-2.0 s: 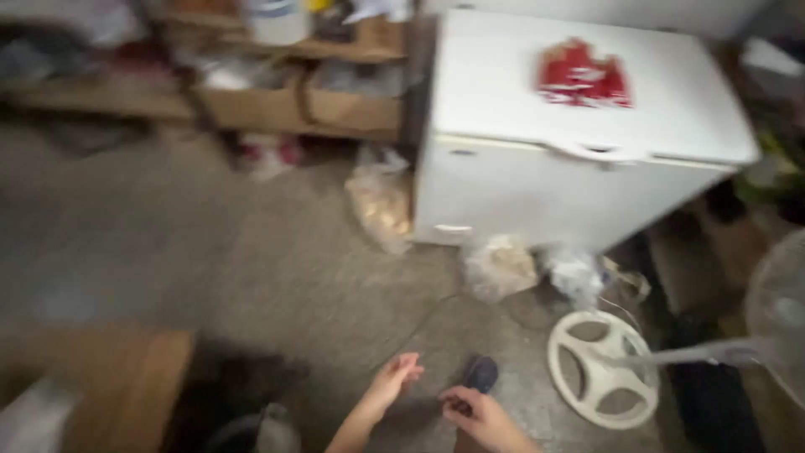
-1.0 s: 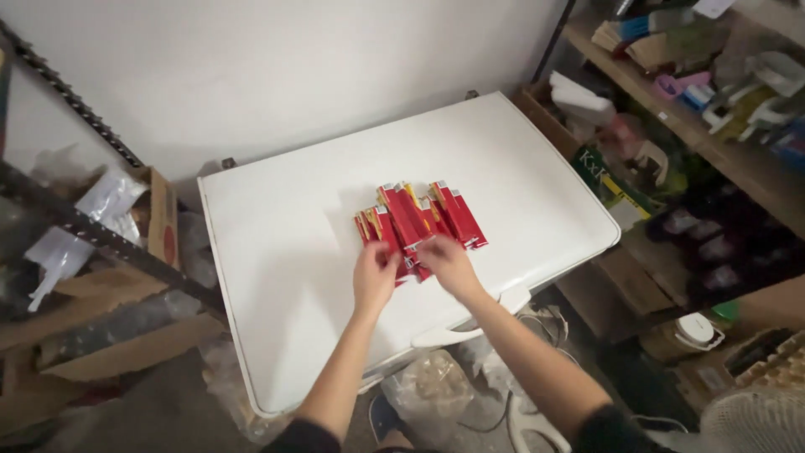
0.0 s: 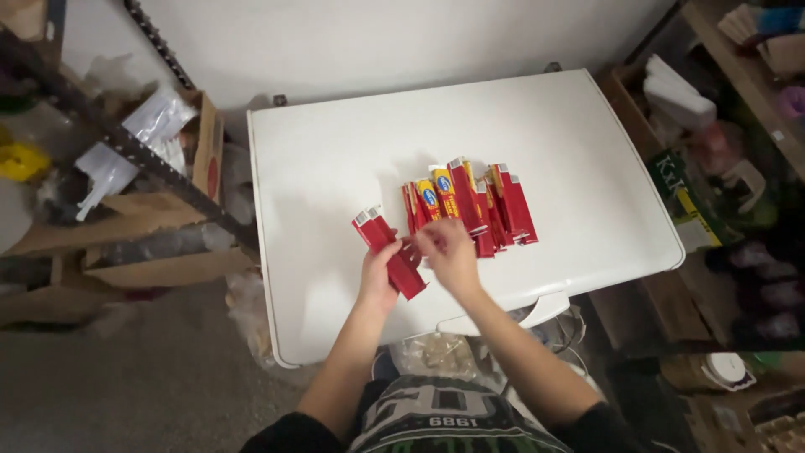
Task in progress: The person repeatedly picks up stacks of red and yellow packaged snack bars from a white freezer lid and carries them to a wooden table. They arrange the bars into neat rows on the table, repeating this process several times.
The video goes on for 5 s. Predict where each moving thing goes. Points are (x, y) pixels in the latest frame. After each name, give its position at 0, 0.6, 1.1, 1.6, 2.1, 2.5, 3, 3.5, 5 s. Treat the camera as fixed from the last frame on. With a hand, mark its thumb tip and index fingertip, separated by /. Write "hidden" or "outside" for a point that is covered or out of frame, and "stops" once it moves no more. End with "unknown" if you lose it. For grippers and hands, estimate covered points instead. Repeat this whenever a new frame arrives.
stack of red and yellow snack bars: (390, 253) (383, 293) (378, 299) (380, 303) (377, 295) (379, 297) (369, 293) (371, 292) (361, 299)
left hand: (403, 240)/(395, 232) (394, 303)/(381, 259) (376, 294)/(372, 268) (374, 295)/(380, 269) (353, 282)/(366, 263) (357, 286)/(374, 263) (326, 282)/(356, 257) (333, 273)/(356, 255) (328, 288)/(356, 265)
right hand: (417, 235)/(421, 229) (421, 216)/(426, 205) (397, 227)/(400, 217) (399, 240)/(416, 219) (377, 289)/(372, 257) (398, 242)/(408, 221) (373, 257)/(375, 225) (373, 251)/(376, 235) (433, 206)/(447, 194)

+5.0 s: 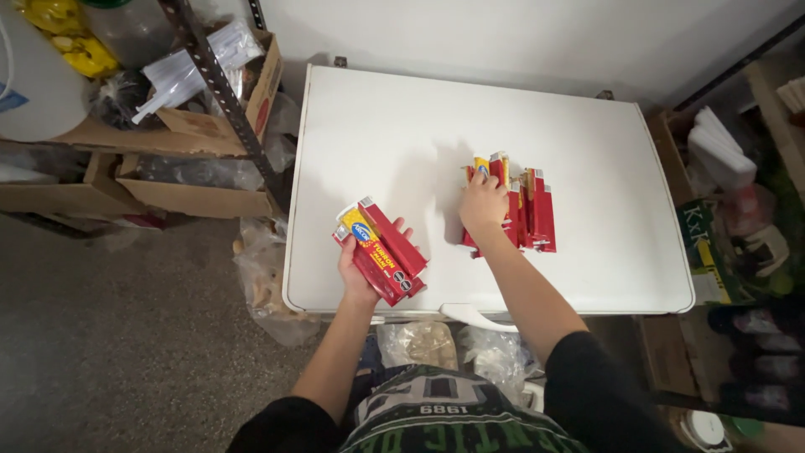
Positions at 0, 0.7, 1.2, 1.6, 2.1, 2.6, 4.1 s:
stack of red and yellow snack bars: (380, 252) (371, 251) (369, 243) (381, 259) (283, 343) outside outside
left hand: (352, 232)/(382, 220) (351, 227)/(370, 217) (340, 222)/(376, 208) (365, 228)/(383, 222) (268, 313)/(289, 301) outside outside
right hand: (464, 190)/(481, 181) (373, 236)/(377, 222) (466, 194)/(476, 185) (380, 237)/(393, 208) (244, 372)/(274, 284) outside outside

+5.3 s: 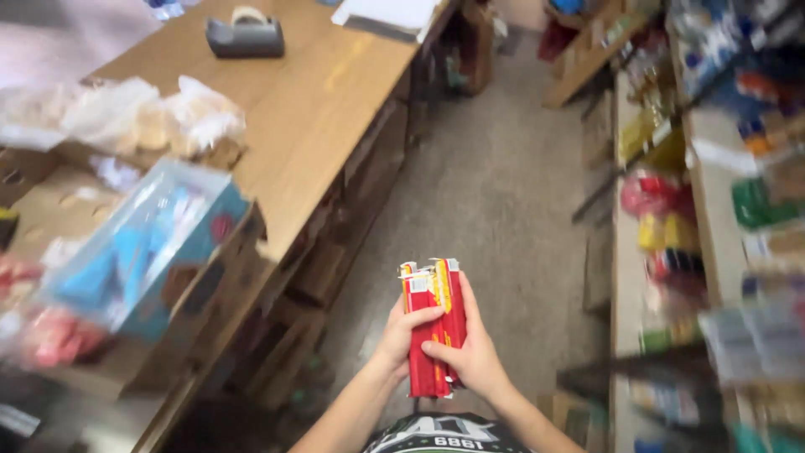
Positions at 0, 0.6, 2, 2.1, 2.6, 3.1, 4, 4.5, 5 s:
stack of red and yellow snack bars: (433, 327) (315, 106) hidden hidden hidden hidden hidden hidden hidden
red and yellow snack bar: hidden hidden (259, 110) (268, 113) (271, 109) (265, 102) (261, 90) stops
red and yellow snack bar: hidden hidden (281, 36) (284, 37) (289, 36) (289, 36) (275, 68) stops
red and yellow snack bar: hidden hidden hidden hidden (297, 42) (297, 42) (298, 67) (291, 65) (283, 73)
left hand: (442, 310)/(434, 287) (309, 91)/(296, 93) (301, 102)/(283, 102) (301, 107)/(284, 107) (321, 98)/(295, 87) (283, 118)/(271, 115) (307, 95)/(292, 88) (303, 100)/(290, 94) (302, 100)/(291, 95)
right hand: (424, 345)/(460, 274) (307, 100)/(311, 67) (309, 98)/(292, 94) (310, 93)/(298, 93) (300, 90)/(286, 91) (286, 106)/(267, 103) (297, 86)/(287, 75) (301, 87)/(290, 82) (313, 71)/(305, 64)

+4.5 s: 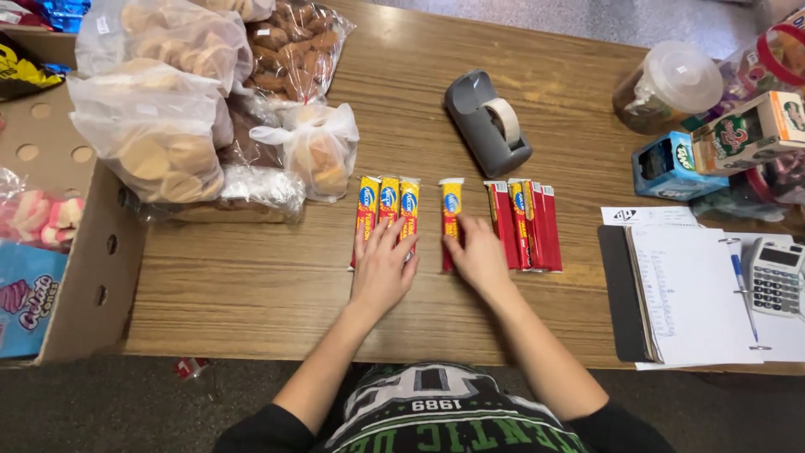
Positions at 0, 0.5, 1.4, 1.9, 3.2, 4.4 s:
red and yellow snack bar: (452, 224) (426, 223) stops
red and yellow snack bar: (502, 224) (495, 227) (446, 227) stops
red and yellow snack bar: (521, 224) (521, 224) (513, 222) (475, 229) (486, 201) (486, 201)
red and yellow snack bar: (536, 225) (536, 225) (536, 225) (536, 225) (544, 211) (503, 208)
red and yellow snack bar: (551, 228) (551, 228) (551, 228) (551, 228) (551, 228) (610, 218)
left hand: (416, 258)/(416, 238) (415, 258)/(416, 239) (421, 260)/(419, 235) (438, 265)/(428, 233) (496, 256)/(490, 205) (491, 248)/(483, 209)
right hand: (448, 238)/(457, 216) (489, 238)/(500, 219) (502, 245)/(514, 227) (464, 251)/(469, 228) (544, 238)/(558, 219) (567, 221)/(572, 210)

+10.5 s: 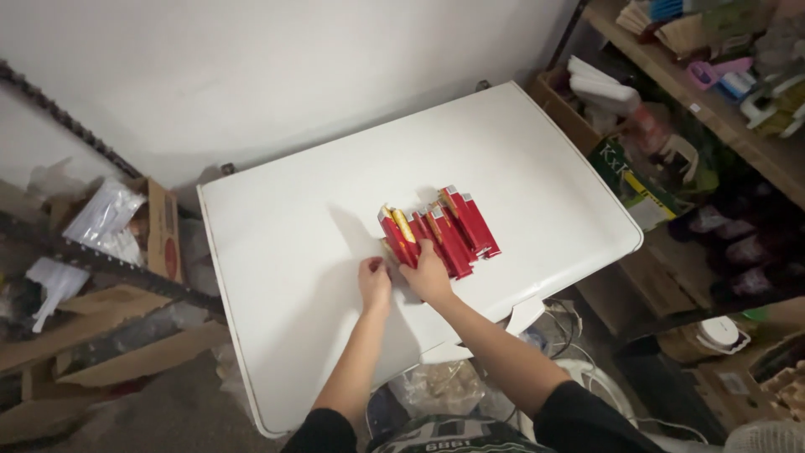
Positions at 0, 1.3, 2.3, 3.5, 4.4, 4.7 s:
bunch of red snack bars: (400, 237) (353, 283) (362, 301) (354, 298) (340, 320) (336, 321)
left hand: (381, 261)/(379, 257) (343, 274)/(353, 266) (349, 287)/(364, 279) (343, 291)/(365, 280) (317, 320)/(352, 293) (314, 321)/(350, 294)
right hand: (400, 267)/(416, 245) (400, 262)/(412, 234) (424, 266)/(427, 263) (354, 316)/(354, 275) (451, 246)/(462, 239) (429, 263)/(448, 255)

